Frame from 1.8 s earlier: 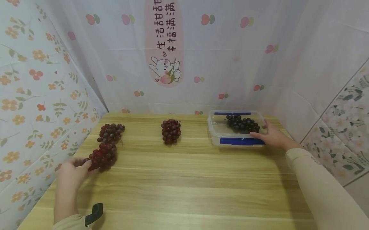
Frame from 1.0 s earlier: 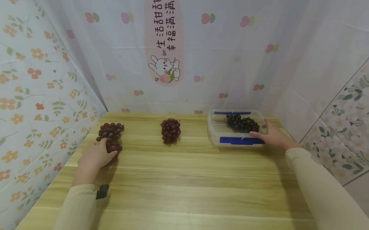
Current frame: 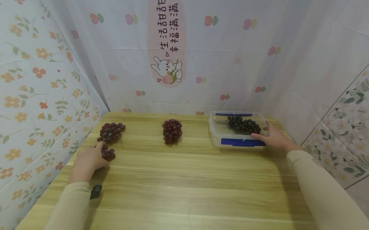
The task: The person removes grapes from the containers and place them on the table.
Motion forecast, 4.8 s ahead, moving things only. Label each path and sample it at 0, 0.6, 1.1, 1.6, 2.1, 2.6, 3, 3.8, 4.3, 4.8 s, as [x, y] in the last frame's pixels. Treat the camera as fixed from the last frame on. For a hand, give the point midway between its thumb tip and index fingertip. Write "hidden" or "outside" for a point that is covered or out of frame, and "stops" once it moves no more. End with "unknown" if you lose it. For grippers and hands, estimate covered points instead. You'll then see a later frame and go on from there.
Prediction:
left hand: [106, 154] [109, 154] [113, 149] [127, 139] [164, 119] [191, 116] [210, 113] [237, 117] [238, 125] [235, 128]

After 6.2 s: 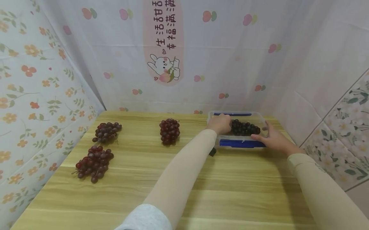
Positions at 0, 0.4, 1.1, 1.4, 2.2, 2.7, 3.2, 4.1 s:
black grape bunch: [244, 128] [240, 133] [237, 134] [236, 134] [234, 133] [235, 128] [234, 119] [228, 103]
left hand: [229, 128] [233, 126] [237, 133] [233, 134] [236, 131] [239, 122] [239, 112] [228, 94]

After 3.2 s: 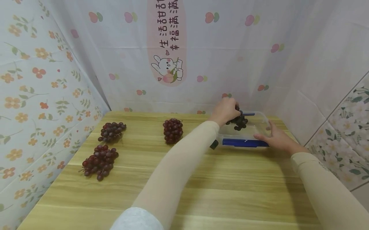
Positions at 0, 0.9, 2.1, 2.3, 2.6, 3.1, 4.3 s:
black grape bunch: [237, 119] [230, 103] [181, 134] [173, 142] [162, 150] [168, 158] [176, 157]
left hand: [241, 111] [230, 94] [178, 128] [171, 135] [162, 142] [167, 150] [182, 160]

